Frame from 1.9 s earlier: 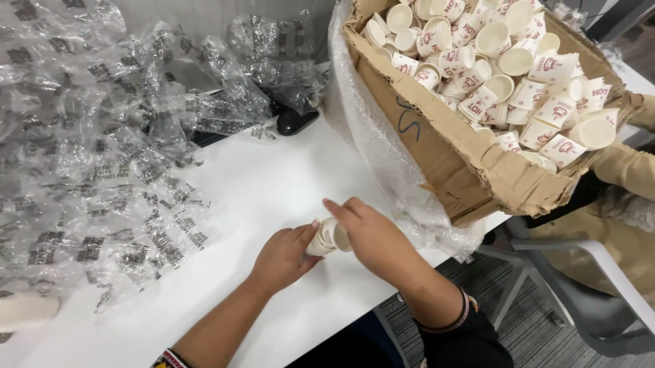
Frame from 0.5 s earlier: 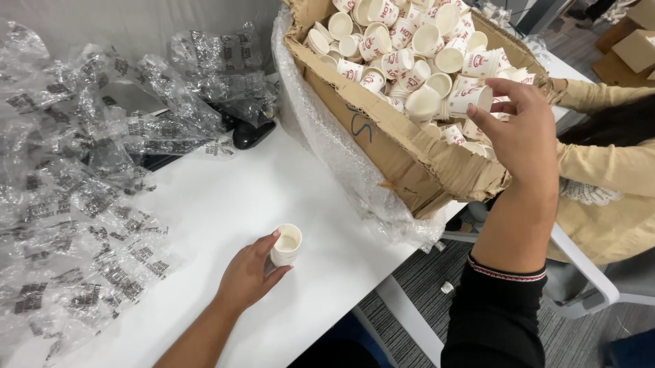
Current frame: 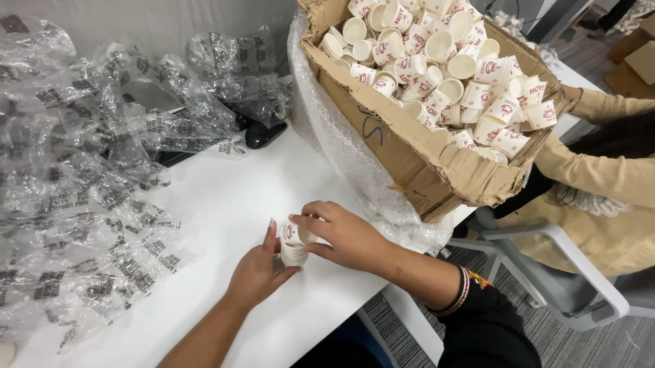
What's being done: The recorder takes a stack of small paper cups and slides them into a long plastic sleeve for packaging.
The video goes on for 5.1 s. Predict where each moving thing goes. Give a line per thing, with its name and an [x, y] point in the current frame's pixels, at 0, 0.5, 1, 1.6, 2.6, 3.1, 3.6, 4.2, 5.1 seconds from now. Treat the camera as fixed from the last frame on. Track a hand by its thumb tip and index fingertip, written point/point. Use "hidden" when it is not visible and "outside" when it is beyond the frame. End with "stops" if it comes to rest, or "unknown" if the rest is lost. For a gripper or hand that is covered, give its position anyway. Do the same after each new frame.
tall stack of paper cups: [293, 252] [305, 247] [307, 248] [295, 257] [292, 237] stops
few nested paper cups: hidden hidden [440, 101] [299, 237] hidden hidden hidden hidden hidden
small white paper cup: hidden hidden hidden hidden hidden [447, 72] [289, 231] hidden hidden
left hand: [298, 273]/[276, 223] [303, 273]/[298, 236] [305, 273]/[300, 233] [299, 273]/[283, 231] [298, 265]/[269, 217] [297, 262]/[268, 216] [295, 260]/[271, 218] [295, 259]/[266, 213] [287, 260]/[275, 218]
right hand: [308, 251]/[291, 219] [427, 88]/[431, 87] [465, 84]/[465, 78] [315, 224]/[303, 216] [438, 123]/[422, 99] [442, 83]/[458, 61] [300, 261]/[294, 227] [500, 139]/[534, 119] [297, 240]/[284, 185]

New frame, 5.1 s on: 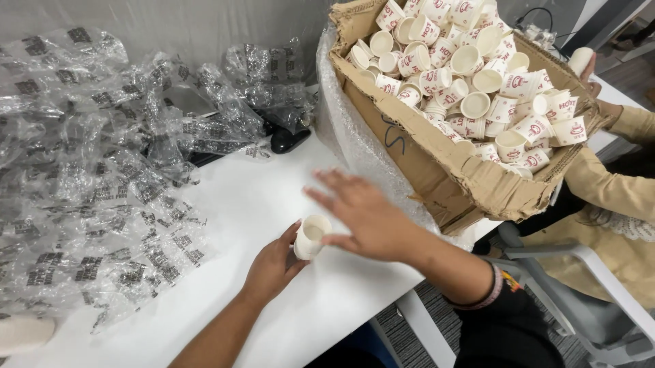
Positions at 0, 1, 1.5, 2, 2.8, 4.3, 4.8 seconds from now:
tall stack of paper cups: [310, 238] [309, 235] [305, 237] [304, 235] [303, 239] [304, 221] [240, 183]
nested paper cups with red print: hidden [329, 194] [300, 227] [316, 210] hidden hidden hidden
clear printed plastic sleeve: hidden hidden hidden hidden hidden [65, 229] [177, 270]
left hand: [306, 262]/[297, 220] [309, 261]/[292, 216] [316, 267]/[288, 213] [317, 247]/[305, 214] [255, 235]/[228, 201] [33, 235]/[2, 217] [179, 239]/[157, 218]
right hand: [319, 243]/[310, 188] [347, 204]/[343, 188] [315, 240]/[303, 233] [333, 218]/[328, 211] [299, 268]/[310, 215] [294, 247]/[326, 190] [229, 204]/[274, 136]

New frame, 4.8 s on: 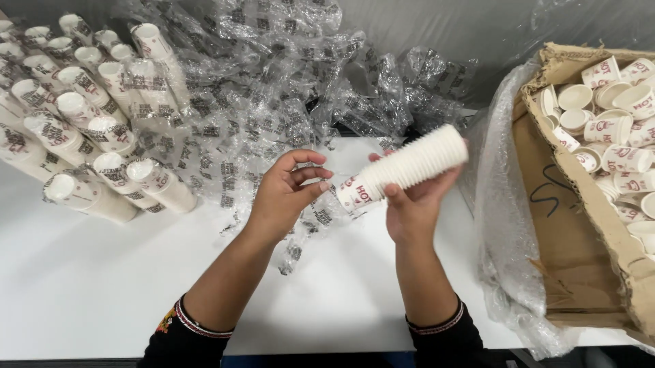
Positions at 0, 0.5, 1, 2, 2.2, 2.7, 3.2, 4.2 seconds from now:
tall stack of paper cups: [402, 170] [394, 168] [405, 168] [382, 192] [368, 192] [328, 218] [349, 212] [341, 234]
clear printed plastic sleeve: [312, 210] [341, 211] [345, 216] [346, 234] [346, 230] [332, 230] [353, 225] [345, 225]
crumpled clear plastic sleeve: [292, 254] [327, 260] [327, 267] stops
left hand: [326, 187]/[321, 161] [337, 197]/[332, 162] [354, 210]/[346, 162] [367, 232]/[355, 180] [363, 229]/[346, 173] [343, 206]/[334, 163] [350, 210]/[352, 184] [351, 205]/[351, 196]
right hand: [388, 182]/[452, 144] [390, 174]/[430, 150] [409, 174]/[440, 150] [363, 219]/[432, 168] [379, 215]/[411, 165] [346, 218]/[349, 188] [374, 207]/[375, 198] [374, 200]/[379, 191]

